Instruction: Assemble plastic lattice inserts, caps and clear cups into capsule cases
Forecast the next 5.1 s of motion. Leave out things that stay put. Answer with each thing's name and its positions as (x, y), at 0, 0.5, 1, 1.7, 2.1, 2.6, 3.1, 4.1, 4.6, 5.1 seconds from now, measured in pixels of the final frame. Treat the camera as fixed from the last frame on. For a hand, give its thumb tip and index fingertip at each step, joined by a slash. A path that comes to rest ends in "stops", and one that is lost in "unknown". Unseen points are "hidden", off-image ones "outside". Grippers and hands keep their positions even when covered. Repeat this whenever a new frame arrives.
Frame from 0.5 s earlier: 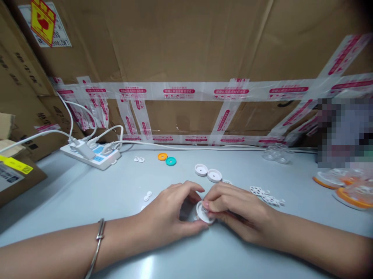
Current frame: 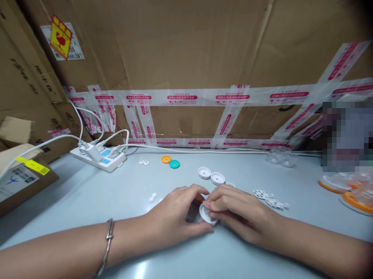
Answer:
white cap with orange base: (208, 213) (205, 198) (205, 202) (208, 216) (226, 258) (228, 258) (214, 252) outside outside hidden
white lattice insert: (208, 209) (202, 191) (203, 197) (207, 213) (227, 258) (227, 261) (212, 249) (224, 278) outside hidden
clear plastic cup: (273, 158) (273, 158) (273, 158) (273, 158) (273, 158) (278, 154) (194, 167) (199, 222) (210, 251) hidden
left hand: (213, 230)/(211, 203) (211, 212)/(200, 177) (213, 224)/(200, 181) (213, 165)/(213, 165) (287, 152)/(292, 140) (284, 155)/(288, 150) (208, 170)/(203, 152) (209, 273)/(205, 234) unknown
right hand: (215, 213)/(210, 219) (215, 206)/(211, 182) (206, 206)/(196, 195) (212, 242)/(200, 207) outside/(211, 245) outside/(212, 248) outside/(201, 240) outside/(208, 264) unknown

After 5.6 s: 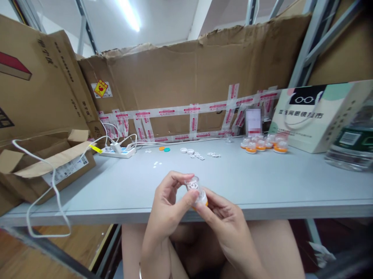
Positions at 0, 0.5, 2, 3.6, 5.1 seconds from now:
white cap with orange base: (200, 200) (196, 194) (198, 195) (274, 149) (271, 154)
white lattice insert: (194, 187) (193, 184) (196, 182) (275, 144) hidden
clear plastic cup: (194, 185) (192, 182) (195, 182) (275, 142) (272, 148)
left hand: (197, 189)/(194, 181) (193, 181)/(193, 173) (195, 182)/(198, 173) (193, 178)/(198, 172) (154, 151)/(152, 148)
right hand: (195, 203)/(187, 187) (196, 192)/(195, 183) (201, 193)/(200, 186) (268, 149)/(277, 149) (197, 156)/(195, 159)

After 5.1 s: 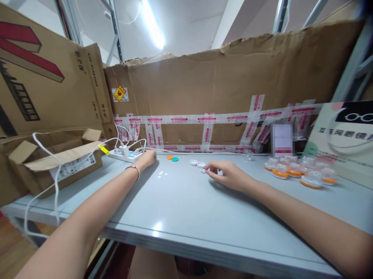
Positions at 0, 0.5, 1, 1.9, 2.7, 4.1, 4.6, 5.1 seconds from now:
white gear with stem: (155, 157) (193, 193) (191, 190) (191, 190) (190, 190) (183, 198) stops
orange plastic disc: (170, 157) (170, 157) (172, 158) (192, 180) (189, 192) (182, 200) stops
left hand: (160, 158)/(159, 155) (198, 198)/(195, 195) (176, 156)/(175, 154) (186, 179)/(187, 182) (143, 174)/(146, 174) (185, 191)/(184, 195) (187, 194)/(186, 197) (176, 201)/(184, 191)
right hand: (207, 172)/(205, 175) (211, 171)/(210, 174) (212, 169)/(211, 173) (207, 174)/(206, 178) (189, 197)/(187, 189) (184, 205)/(182, 198) (185, 207)/(181, 200) (186, 205)/(179, 195)

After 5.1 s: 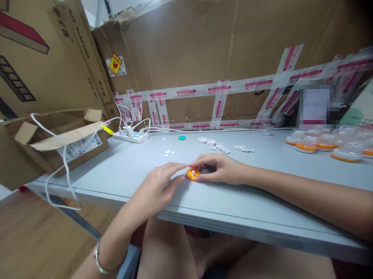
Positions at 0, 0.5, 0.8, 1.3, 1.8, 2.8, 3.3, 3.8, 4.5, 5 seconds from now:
small white gear: (166, 155) (166, 155) (166, 155) (166, 155) (166, 155) (166, 155) (166, 155) (165, 155) (164, 160) (167, 203)
left hand: (185, 175)/(193, 166) (190, 185)/(199, 177) (191, 186)/(199, 177) (191, 185)/(198, 177) (191, 185)/(200, 178) (190, 186)/(201, 178) (185, 184)/(195, 178) (163, 155)/(165, 155) (161, 162)/(162, 167) (165, 206)/(169, 203)
right hand: (195, 179)/(187, 171) (197, 181)/(198, 173) (199, 182)/(196, 176) (197, 181)/(195, 177) (197, 182)/(194, 178) (197, 182)/(195, 181) (197, 182)/(194, 173) (197, 180)/(191, 174) stops

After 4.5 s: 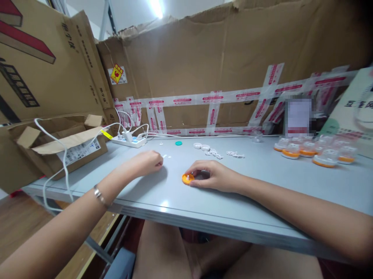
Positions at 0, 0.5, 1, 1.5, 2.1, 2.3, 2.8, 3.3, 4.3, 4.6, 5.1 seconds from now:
small white gear: (161, 164) (162, 204) (173, 192) (185, 174) (185, 173) (185, 174) (185, 175) (185, 176) hidden hidden hidden
small white gear: (170, 157) (170, 157) (170, 157) (170, 157) (170, 157) (170, 157) (170, 157) (166, 156) (189, 174) stops
left hand: (158, 166)/(159, 171) (160, 207)/(164, 205) (173, 191)/(174, 195) (184, 177)/(181, 177) (181, 177)/(183, 178) (179, 180)/(186, 179) (164, 156)/(166, 154) (169, 155)/(168, 154) (190, 182)/(191, 176) stops
right hand: (190, 184)/(184, 177) (189, 183)/(184, 177) (190, 183)/(184, 175) (189, 183)/(186, 176) (189, 180)/(186, 175) (188, 180)/(186, 175) (188, 180)/(186, 175) (189, 176)/(187, 170) (192, 175)/(191, 179) (192, 176)/(190, 180) (194, 174)/(191, 178)

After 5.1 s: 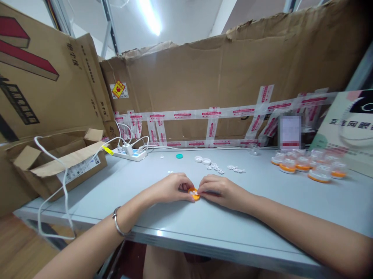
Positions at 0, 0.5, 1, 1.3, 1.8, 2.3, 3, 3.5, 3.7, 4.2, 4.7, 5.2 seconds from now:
orange plastic disc: (194, 195) (193, 188) (194, 189) (195, 186) (199, 179) (201, 177) (201, 177) (200, 170) (200, 170) (202, 177) (203, 163) (202, 164)
small white gear: hidden (190, 187) (191, 189) (192, 185) (197, 179) (199, 177) (199, 177) (198, 171) (198, 171) (199, 178) (201, 163) (201, 164)
small white gear: (195, 192) (195, 186) (196, 187) (197, 184) (201, 178) (203, 175) (203, 175) (202, 170) (202, 170) (203, 176) (205, 162) (204, 164)
white round cap: (207, 161) (207, 161) (207, 161) (207, 161) (207, 161) (207, 161) (207, 161) (204, 157) (198, 164) (194, 165) (195, 167) (195, 168)
left hand: (197, 201)/(196, 194) (196, 198)/(197, 191) (196, 200)/(195, 191) (197, 195)/(197, 189) (199, 187)/(202, 184) (199, 187)/(204, 181) (199, 188)/(204, 181) (188, 154)/(194, 152) (193, 156)/(195, 159) (193, 158)/(189, 163) (195, 160)/(194, 159) (197, 164)/(196, 160)
right hand: (201, 194)/(197, 198) (202, 192)/(195, 196) (206, 172)/(201, 175) (221, 154)/(219, 155) (212, 160)/(209, 159) (215, 152)/(213, 154) (205, 158)/(205, 153) (203, 144)/(203, 147) (196, 150)/(197, 154) (202, 187)/(199, 179) (200, 170)/(198, 165) (201, 171)/(197, 164)

